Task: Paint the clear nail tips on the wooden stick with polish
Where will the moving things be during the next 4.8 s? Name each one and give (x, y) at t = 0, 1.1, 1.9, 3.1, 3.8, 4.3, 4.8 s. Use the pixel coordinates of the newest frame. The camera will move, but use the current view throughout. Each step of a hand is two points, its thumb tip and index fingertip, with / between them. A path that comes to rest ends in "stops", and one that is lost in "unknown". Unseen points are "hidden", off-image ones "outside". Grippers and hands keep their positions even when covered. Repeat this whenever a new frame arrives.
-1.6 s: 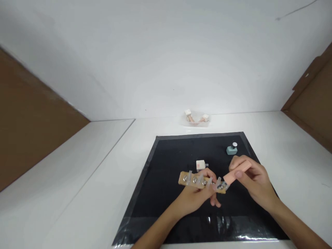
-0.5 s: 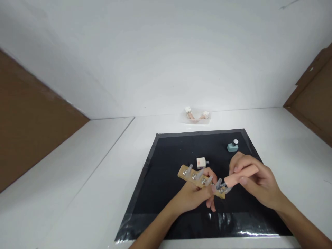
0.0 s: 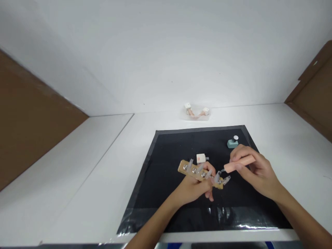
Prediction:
wooden stick with clear nail tips: (201, 174) (205, 185) (205, 185) (205, 184) (204, 176) (206, 174) (207, 175)
polish brush with peach handle: (238, 164) (239, 171) (234, 170) (243, 168) (239, 163) (239, 172) (243, 169)
left hand: (219, 179)/(212, 179) (219, 192)/(218, 185) (219, 192)/(217, 185) (216, 188)/(215, 186) (218, 181)/(212, 182) (218, 176)/(213, 180) (217, 179)/(215, 180)
right hand: (234, 164)/(235, 167) (232, 169)/(236, 175) (230, 169)/(235, 178) (236, 166)/(238, 172) (235, 165)/(235, 167) (237, 175)/(235, 174) (234, 170)/(236, 175)

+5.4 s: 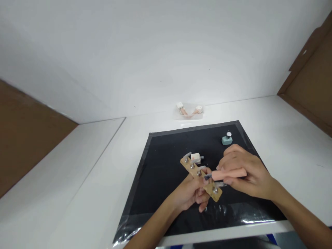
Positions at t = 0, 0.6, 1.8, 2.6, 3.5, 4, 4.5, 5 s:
wooden stick with clear nail tips: (201, 176) (198, 178) (201, 181) (217, 192) (205, 178) (197, 174) (195, 178) (192, 177)
polish brush with peach handle: (228, 174) (236, 169) (238, 166) (238, 151) (238, 155) (230, 158) (228, 167) (223, 169)
left hand: (209, 180)/(208, 180) (205, 179)/(204, 180) (214, 186)/(209, 187) (231, 203)/(222, 197) (215, 180)/(209, 171) (204, 171)/(200, 167) (208, 176)/(199, 177) (206, 174)/(198, 175)
right hand: (224, 178)/(223, 180) (228, 172)/(228, 174) (230, 166)/(233, 173) (233, 145)/(239, 158) (240, 153)/(233, 152) (231, 154)/(224, 155) (228, 165)/(224, 164) (221, 169)/(217, 167)

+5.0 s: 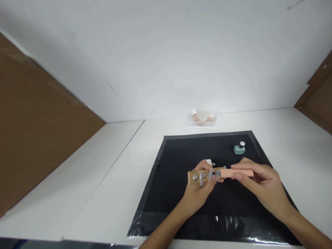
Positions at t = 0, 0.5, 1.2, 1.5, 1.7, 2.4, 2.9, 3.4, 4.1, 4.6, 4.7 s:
polish brush with peach handle: (235, 173) (234, 174) (234, 175) (234, 175) (234, 175) (234, 176) (235, 177) (236, 178) (252, 170) (251, 186) (250, 187)
right hand: (234, 172)/(230, 171) (235, 174)/(229, 172) (237, 176)/(228, 176) (239, 176)/(228, 180) (239, 176)/(228, 182) (237, 176)/(228, 182) (238, 176)/(227, 175) (238, 173)/(228, 178) (254, 166)/(247, 169) (250, 185)/(242, 183) (247, 185)/(240, 184)

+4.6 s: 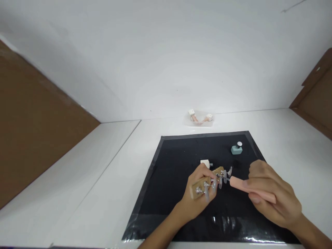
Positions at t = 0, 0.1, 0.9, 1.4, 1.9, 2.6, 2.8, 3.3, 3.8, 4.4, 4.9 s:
wooden stick with clear nail tips: (208, 183) (209, 181) (210, 178) (212, 186) (215, 188) (215, 189) (216, 188) (215, 186) (215, 184) (213, 182) (214, 187)
polish brush with peach handle: (250, 189) (249, 189) (251, 190) (242, 169) (240, 179) (249, 177) (244, 183) (245, 176) (243, 177) (246, 175) (242, 177)
left hand: (215, 181)/(214, 182) (215, 179)/(214, 180) (217, 176)/(215, 177) (220, 183)/(213, 184) (222, 189)/(216, 187) (227, 192)/(218, 189) (228, 196)/(219, 191) (222, 196)/(218, 189) (222, 192)/(217, 187) (221, 188)/(217, 184) (218, 191)/(220, 188)
right hand: (249, 188)/(241, 186) (246, 187)/(239, 187) (252, 193)/(240, 189) (246, 161)/(238, 167) (236, 175)/(237, 180) (242, 174)/(248, 181) (237, 181)/(244, 187) (238, 175)/(245, 182) (236, 173)/(243, 178) (239, 172)/(243, 175) (237, 175)/(242, 182)

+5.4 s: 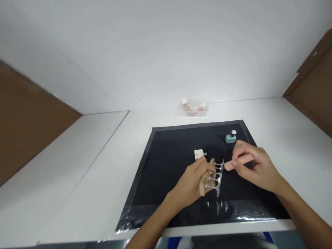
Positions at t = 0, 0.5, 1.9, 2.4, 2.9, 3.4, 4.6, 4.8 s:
polish brush with peach handle: (238, 162) (237, 164) (239, 165) (241, 166) (240, 168) (240, 163) (232, 159) (229, 159)
left hand: (214, 177)/(215, 178) (214, 179)/(215, 178) (219, 175)/(212, 176) (217, 173)/(211, 173) (216, 173)/(211, 174) (218, 175)/(211, 175) (211, 171)/(208, 170) (212, 170)/(209, 170)
right hand: (232, 159)/(236, 167) (230, 160)/(236, 169) (232, 165)/(237, 170) (235, 163)/(240, 175) (234, 165)/(239, 176) (235, 162)/(238, 169) (230, 158)/(227, 159) (227, 159)/(224, 160)

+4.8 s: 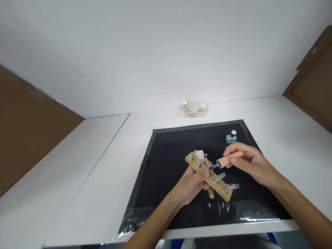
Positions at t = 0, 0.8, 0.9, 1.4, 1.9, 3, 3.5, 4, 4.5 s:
polish brush with peach handle: (229, 159) (228, 161) (227, 161) (227, 163) (228, 166) (225, 163) stops
right hand: (228, 159)/(225, 160) (224, 155)/(222, 163) (224, 156)/(222, 163) (224, 156)/(222, 165) (224, 160)/(225, 171) (225, 165)/(224, 164) (224, 167)/(224, 168) (224, 164)/(221, 170) (224, 165)/(222, 173)

